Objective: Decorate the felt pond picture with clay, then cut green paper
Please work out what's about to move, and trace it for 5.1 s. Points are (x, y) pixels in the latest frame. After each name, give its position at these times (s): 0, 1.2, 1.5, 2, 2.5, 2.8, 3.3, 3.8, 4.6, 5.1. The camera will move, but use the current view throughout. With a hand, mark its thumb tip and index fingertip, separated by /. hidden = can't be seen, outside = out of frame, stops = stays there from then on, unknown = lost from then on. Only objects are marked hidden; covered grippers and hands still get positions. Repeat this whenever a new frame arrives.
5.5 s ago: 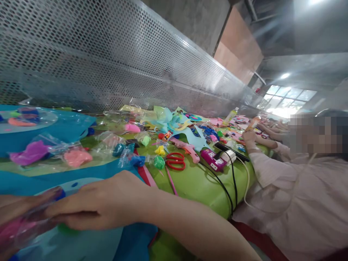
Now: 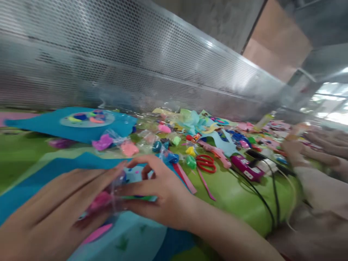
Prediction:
clear bag of pink clay: (104, 201) (107, 218) (104, 215) (75, 218) (94, 214) (95, 213) (96, 214) (100, 218) (60, 169) (42, 179)
right hand: (120, 207)/(115, 204) (124, 213)/(120, 215) (125, 213)/(124, 218) (131, 200)/(124, 206) (127, 207)/(122, 218) (126, 207)/(120, 216) (126, 211)/(123, 213) (124, 213)/(123, 220) (140, 186)/(151, 178) (143, 176)/(142, 178)

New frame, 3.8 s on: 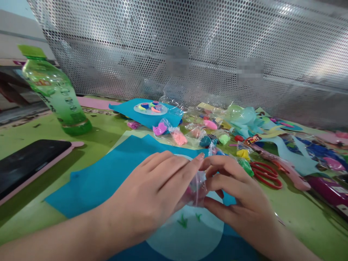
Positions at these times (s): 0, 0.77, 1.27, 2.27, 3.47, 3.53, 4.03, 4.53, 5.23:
clear bag of pink clay: (195, 191) (154, 141) (146, 146) (127, 158) stops
left hand: (194, 188)/(203, 161) (157, 143)/(156, 122) unknown
right hand: (198, 193)/(200, 200) (215, 175)/(223, 170) (215, 166)/(211, 167) (223, 189)/(228, 179) (223, 180)/(224, 177) (224, 178)/(225, 176) (220, 166)/(216, 176) (223, 163)/(216, 174) (200, 190)/(196, 192)

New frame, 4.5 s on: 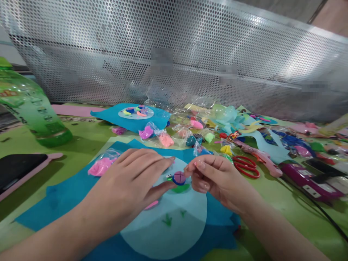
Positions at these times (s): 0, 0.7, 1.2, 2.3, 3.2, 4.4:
left hand: (172, 182)/(174, 165) (170, 191)/(182, 183) (165, 175)/(177, 169) (166, 170)/(171, 166) (165, 169)/(171, 171) (179, 185)/(187, 190)
right hand: (196, 161)/(190, 172) (176, 188)/(173, 191) (191, 165)/(182, 168) (191, 167)/(201, 171) (192, 160)/(194, 165) (185, 178)/(176, 180)

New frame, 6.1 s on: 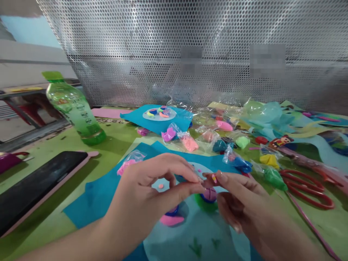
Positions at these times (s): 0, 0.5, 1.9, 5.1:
tiny pink clay flower: (214, 178) (221, 185) (217, 197) (214, 196)
left hand: (202, 185)/(201, 187) (213, 200)/(201, 204) (213, 193)/(211, 206) (209, 189)/(215, 202)
right hand: (211, 171)/(210, 190) (218, 182)/(211, 187) (217, 195)/(210, 203) (213, 200)/(204, 191)

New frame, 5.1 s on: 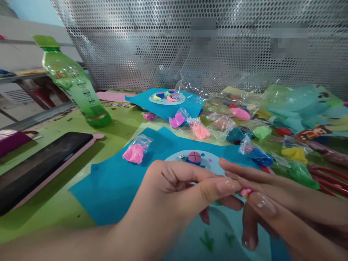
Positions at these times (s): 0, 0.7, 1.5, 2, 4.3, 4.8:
tiny pink clay flower: (246, 193) (239, 184) (246, 194) (246, 195) hidden hidden
left hand: (238, 182)/(249, 201) (232, 172)/(253, 180) unknown
right hand: (242, 197)/(230, 184) (243, 192)/(229, 172) (249, 200)/(238, 186) (251, 203)/(243, 193) unknown

